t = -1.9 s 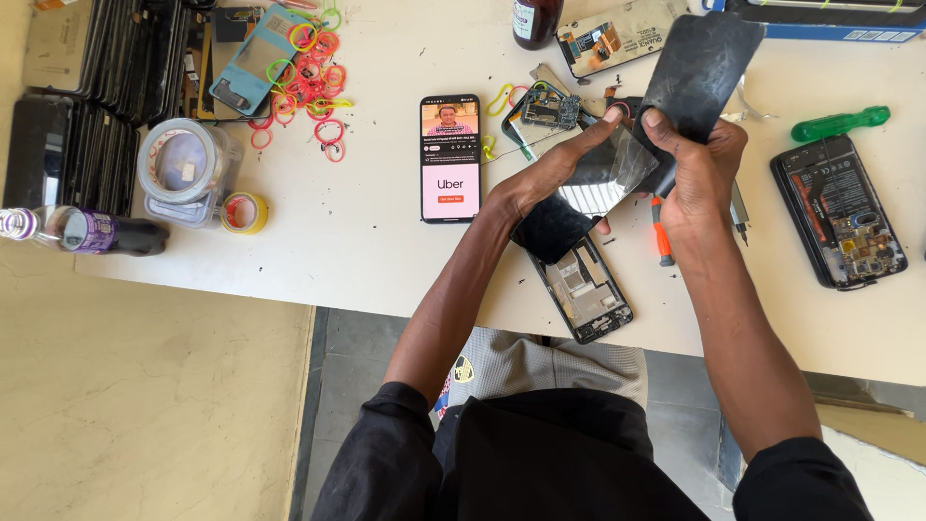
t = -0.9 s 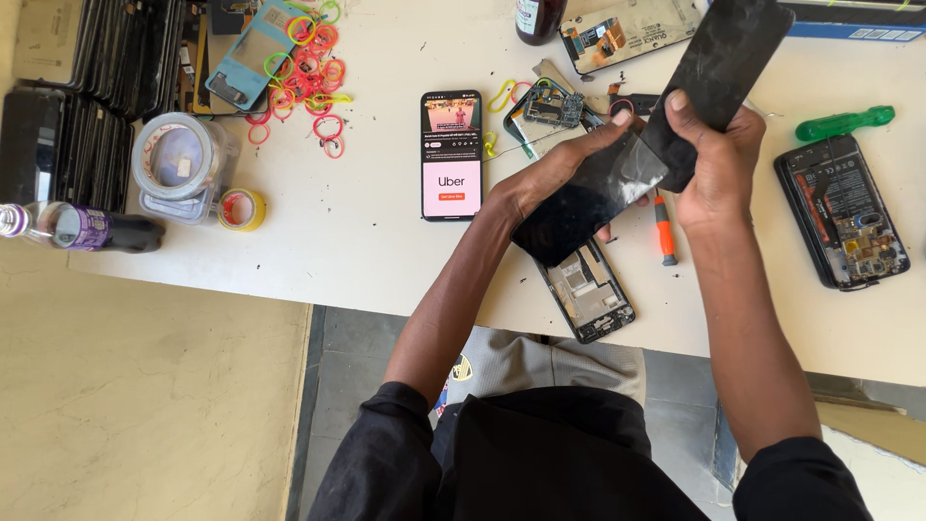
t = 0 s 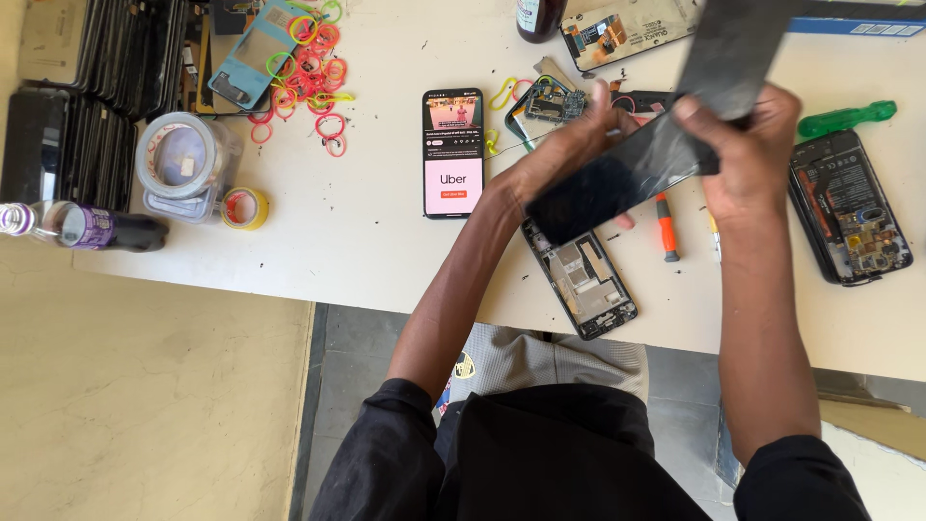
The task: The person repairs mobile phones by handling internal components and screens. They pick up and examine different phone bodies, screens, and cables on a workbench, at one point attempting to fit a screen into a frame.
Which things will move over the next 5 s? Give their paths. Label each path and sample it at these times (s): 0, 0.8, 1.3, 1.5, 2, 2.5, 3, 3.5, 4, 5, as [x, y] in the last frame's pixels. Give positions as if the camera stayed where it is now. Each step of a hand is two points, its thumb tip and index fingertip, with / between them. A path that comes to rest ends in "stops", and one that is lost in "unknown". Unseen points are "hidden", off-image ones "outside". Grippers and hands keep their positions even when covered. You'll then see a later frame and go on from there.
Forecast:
phone display panel with metal back: [608, 182] [560, 110] [559, 115] [568, 118] [573, 121] [579, 125] [564, 121] [557, 117] [563, 119] [570, 126]
thin black plastic sheet: [726, 69] [683, 106] [673, 123] [673, 123] [674, 116] [681, 109] [665, 104] [673, 100] [666, 107] [661, 109]
cracked clear screen glass: [608, 182] [560, 110] [559, 115] [568, 118] [573, 121] [579, 125] [564, 121] [557, 117] [563, 119] [570, 126]
left hand: [591, 81]/[650, 135] [551, 76]/[569, 58] [548, 74]/[525, 32] [566, 76]/[543, 30] [577, 78]/[564, 25] [584, 80]/[576, 30] [559, 69]/[550, 23] [545, 66]/[529, 26] [544, 62]/[559, 23] [505, 67]/[577, 31]
right hand: [679, 107]/[696, 104] [649, 127]/[659, 105] [637, 159]/[643, 135] [638, 159]/[647, 137] [632, 152]/[642, 127] [638, 145]/[648, 125] [644, 159]/[640, 129] [627, 153]/[627, 119] [631, 157]/[639, 140] [625, 159]/[641, 155]

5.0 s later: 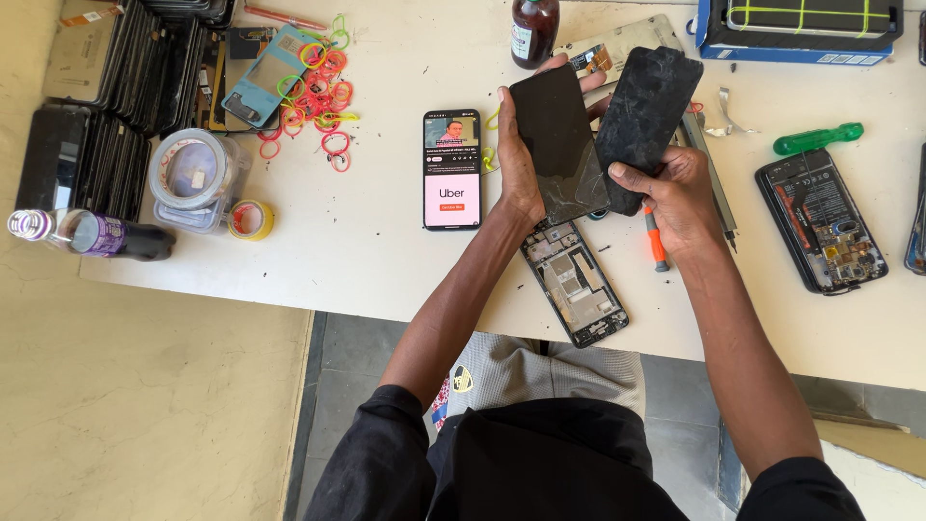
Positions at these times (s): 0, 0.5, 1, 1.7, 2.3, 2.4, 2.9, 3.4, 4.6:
phone display panel with metal back: [558, 145] [564, 149] [570, 153] [576, 158] [581, 160] [581, 160] [582, 162] [585, 165] [588, 170]
cracked clear screen glass: [558, 145] [564, 149] [570, 153] [576, 158] [581, 160] [581, 160] [582, 162] [585, 165] [588, 170]
left hand: [497, 90]/[564, 57] [508, 86]/[579, 59] [519, 89]/[588, 68] [530, 91]/[596, 77] [539, 92]/[600, 81] [541, 90]/[602, 80] [544, 92]/[609, 85] [547, 92]/[607, 93] [556, 101]/[599, 115]
right hand: [612, 176]/[628, 172] [614, 177]/[624, 168] [617, 177]/[627, 168] [620, 177]/[630, 168] [625, 175]/[634, 165] [624, 175]/[634, 165] [624, 173]/[633, 162] [627, 169]/[635, 158] [629, 166]/[637, 156]

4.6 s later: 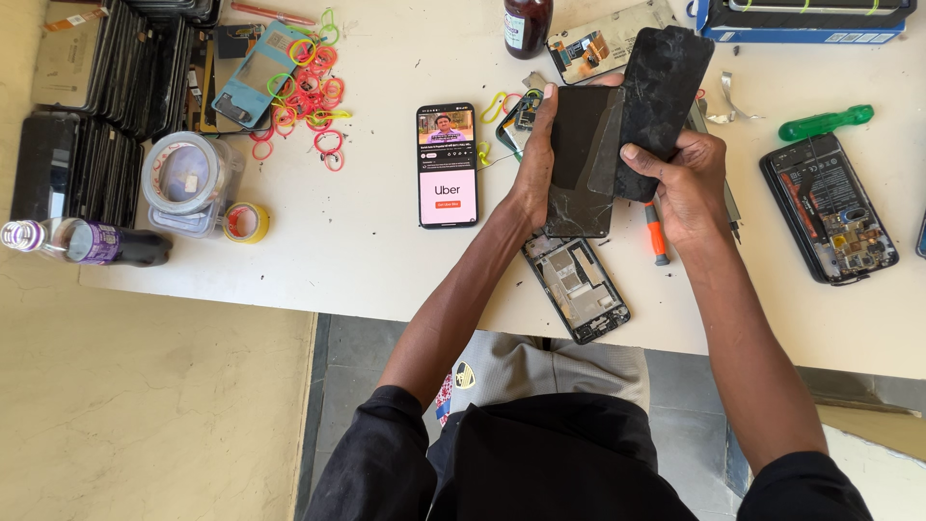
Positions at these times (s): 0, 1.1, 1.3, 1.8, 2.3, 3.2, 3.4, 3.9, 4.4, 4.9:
thin black plastic sheet: [653, 113] [650, 114] [649, 111] [648, 114] [647, 110] [652, 115] [652, 117] [649, 118] [646, 119] [634, 109]
left hand: [547, 92]/[593, 105] [541, 95]/[589, 106] [541, 89]/[598, 89] [546, 90]/[615, 72] [547, 93]/[600, 105] [557, 97]/[616, 117] [560, 98]/[615, 117] [564, 99]/[618, 125] [560, 98]/[637, 125] [548, 98]/[618, 111]
right hand: [624, 156]/[632, 146] [633, 143]/[637, 133] [631, 142]/[636, 135] [625, 146]/[630, 137] [635, 142]/[637, 129] [639, 134]/[647, 135] [638, 136]/[647, 138] [637, 138]/[652, 142] [630, 140]/[641, 139] [638, 131]/[641, 128]

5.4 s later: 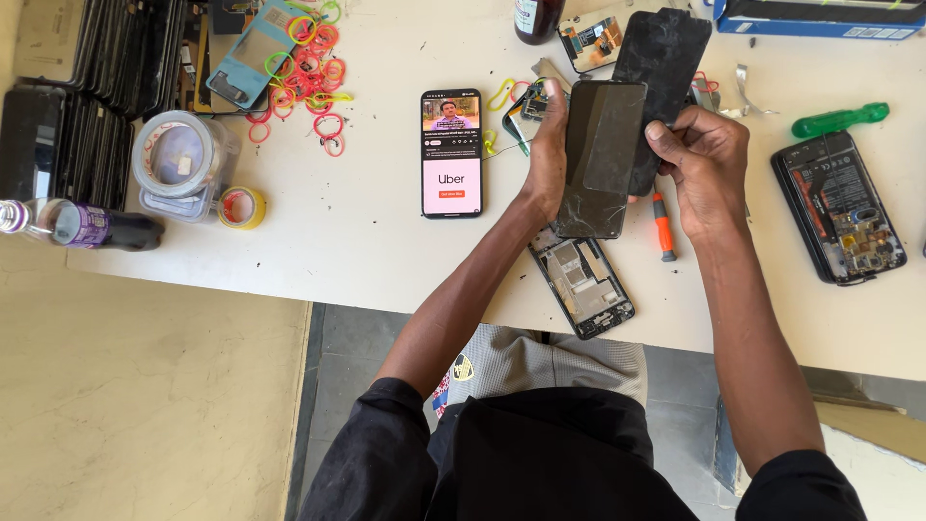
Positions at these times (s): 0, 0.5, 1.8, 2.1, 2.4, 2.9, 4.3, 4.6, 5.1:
left hand: [547, 85]/[626, 102] [549, 87]/[604, 97] [576, 83]/[633, 106] [579, 84]/[639, 110] [576, 83]/[642, 111] [583, 84]/[641, 117] [567, 91]/[630, 104] [568, 92]/[629, 104] [576, 95]/[620, 106]
right hand: [647, 128]/[664, 142] [632, 143]/[654, 155] [639, 137]/[656, 147] [653, 123]/[666, 129] [645, 130]/[666, 143] [650, 134]/[664, 145] [644, 145]/[647, 136] [643, 135]/[649, 125] [648, 130]/[657, 120]

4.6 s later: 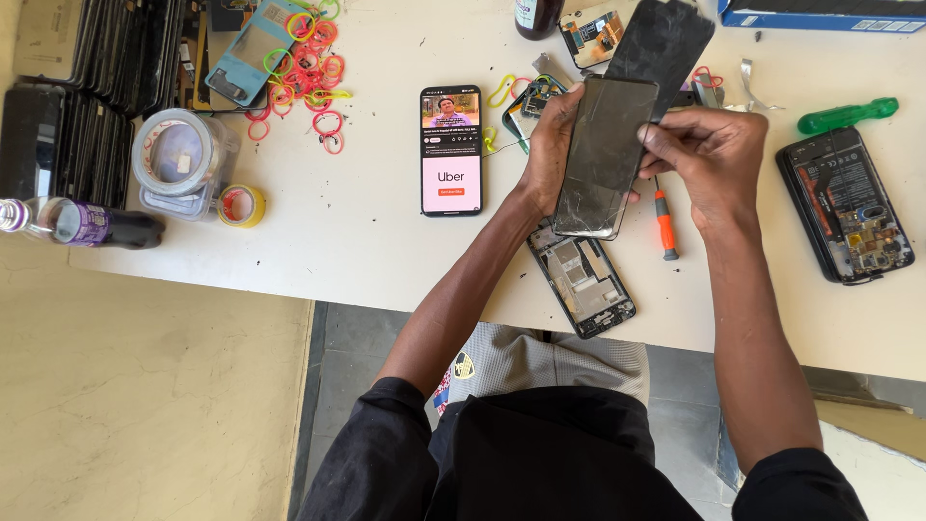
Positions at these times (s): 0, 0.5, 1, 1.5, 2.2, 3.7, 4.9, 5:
phone display panel with metal back: [603, 156] [605, 160] [603, 158] [590, 154] [600, 158] [606, 129] [576, 103] [572, 99]
thin black plastic sheet: [648, 84] [647, 83] [641, 79] [648, 66] [604, 114] [787, 68] stops
cracked clear screen glass: [606, 156] [609, 160] [609, 161] [615, 166] [613, 224] [738, 68] stops
left hand: [571, 87]/[633, 99] [579, 90]/[623, 102] [574, 89]/[627, 96] [556, 72]/[630, 88] [553, 78]/[637, 97] [571, 55]/[631, 35] [513, 52]/[573, 6] [508, 51]/[568, 1]
right hand: [646, 131]/[653, 121] [651, 126]/[661, 115] [647, 122]/[657, 118] [667, 110]/[671, 101] [629, 189]/[638, 118] [507, 248]/[515, 134] [510, 235]/[571, 135] [520, 270]/[576, 173]

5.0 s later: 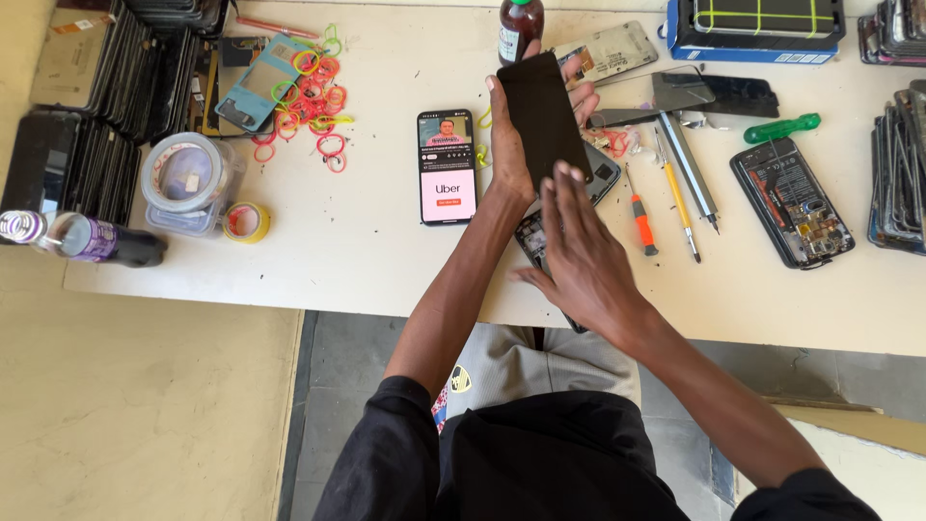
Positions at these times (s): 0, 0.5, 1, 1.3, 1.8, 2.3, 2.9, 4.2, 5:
phone display panel with metal back: [544, 123] [547, 126] [549, 127] [552, 127] [552, 128] [592, 107] [668, 100] [641, 113] [697, 97]
black and silver phone frame: [541, 249] [541, 249] [541, 249] [541, 249] [541, 249] [541, 249] [541, 249] [603, 303] [676, 149]
left hand: [487, 83]/[535, 43] [490, 87]/[547, 46] [486, 86]/[541, 43] [494, 85]/[552, 47] [491, 85]/[551, 49] [511, 85]/[535, 62] [533, 87]/[565, 113] [585, 227]/[539, 177] [549, 62]/[585, 27]
right hand: [509, 273]/[553, 182] [554, 240]/[553, 169] [601, 176]/[601, 154] [593, 159]/[592, 167] [599, 160]/[596, 169] [639, 151]/[630, 98] [698, 96]/[680, 93] [683, 100]/[657, 102] [738, 109]/[689, 77]

